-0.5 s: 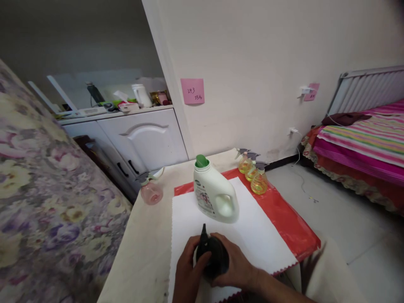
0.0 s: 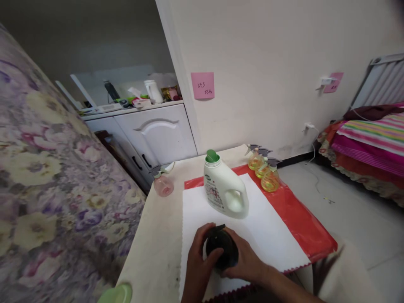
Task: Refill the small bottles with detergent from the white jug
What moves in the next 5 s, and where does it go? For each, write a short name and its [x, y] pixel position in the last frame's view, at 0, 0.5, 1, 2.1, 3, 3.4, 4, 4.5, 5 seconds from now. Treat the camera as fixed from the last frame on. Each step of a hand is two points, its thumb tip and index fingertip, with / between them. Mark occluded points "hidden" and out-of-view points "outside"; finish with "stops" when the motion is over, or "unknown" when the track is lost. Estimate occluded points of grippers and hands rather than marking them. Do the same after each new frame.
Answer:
left hand: [219, 247]/[212, 227] [218, 245]/[216, 235] [220, 247]/[213, 228] [220, 244]/[214, 231] [220, 245]/[218, 234] [220, 245]/[219, 236] [220, 247]/[216, 229] stops

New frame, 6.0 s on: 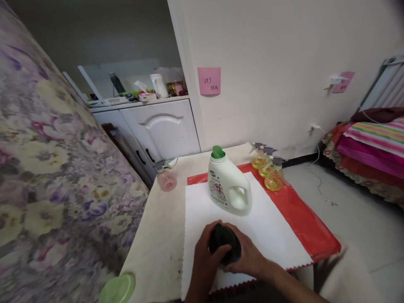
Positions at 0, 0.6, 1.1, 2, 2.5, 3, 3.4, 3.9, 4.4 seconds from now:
dark green pump bottle: [226, 244] [226, 244] [225, 244] [288, 198] [287, 193] [286, 191] [286, 190] [286, 195] [286, 195]
left hand: [226, 243]/[222, 225] [226, 241]/[224, 227] [209, 234]/[212, 220] [211, 228]/[212, 225] [213, 229]/[212, 227] [216, 231]/[214, 228] [219, 233]/[217, 228] [219, 234]/[217, 229] [201, 229]/[199, 220]
right hand: [227, 272]/[222, 225] [227, 274]/[223, 225] [225, 273]/[223, 221] [283, 207]/[295, 187] [281, 199]/[294, 185] [279, 198]/[293, 184] [279, 197]/[294, 183] [297, 208]/[309, 196] [215, 235]/[213, 224]

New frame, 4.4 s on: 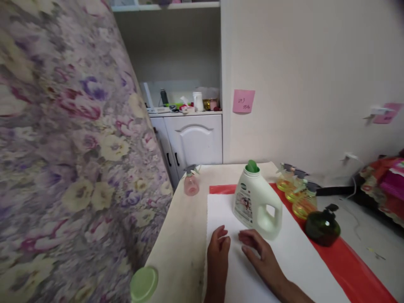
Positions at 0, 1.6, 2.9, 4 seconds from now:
pink translucent spray bottle: [191, 185] [237, 261] outside [285, 302]
grey and green trigger spray head: [190, 170] [238, 233] [261, 248] [253, 244]
left hand: [228, 237]/[224, 228] [227, 241]/[230, 231] [281, 268]/[281, 252] [274, 265]/[268, 244]
right hand: [243, 247]/[240, 235] [243, 275]/[243, 242] outside/[274, 257] outside/[264, 260]

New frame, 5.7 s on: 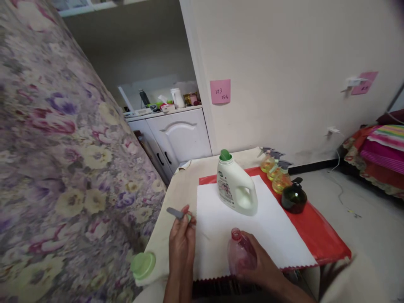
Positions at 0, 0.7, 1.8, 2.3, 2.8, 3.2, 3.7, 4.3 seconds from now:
pink translucent spray bottle: hidden [241, 254] [223, 225] [219, 225] [218, 224] [219, 223] [219, 223] [216, 227]
grey and green trigger spray head: [180, 215] [193, 213] [200, 230] [206, 228] [196, 234] stops
white detergent jug with green spout: [235, 184] [235, 184] [235, 184] [235, 184] [235, 184] [232, 185] [235, 183] [268, 226]
left hand: [186, 215]/[186, 209] [202, 211]/[197, 204] [193, 232]/[189, 226] [202, 227]/[200, 221] [221, 222]/[212, 209] [222, 224]/[213, 210] [221, 225]/[213, 209] [217, 221]/[213, 207]

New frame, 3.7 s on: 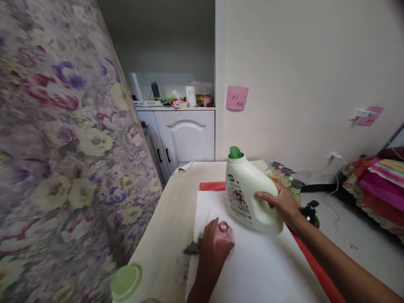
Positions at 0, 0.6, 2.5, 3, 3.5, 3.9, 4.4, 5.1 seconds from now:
pink translucent spray bottle: [223, 238] [222, 243] [218, 245] stops
white detergent jug with green spout: [251, 195] [294, 254] [295, 245] [297, 245] [297, 240] stops
left hand: [226, 241]/[218, 220] [224, 237]/[220, 219] [227, 231]/[230, 226] stops
right hand: [257, 194]/[262, 190] [294, 250]/[302, 241] [289, 241]/[269, 215] [291, 239]/[271, 214] [291, 237]/[269, 213] [291, 234]/[267, 209] stops

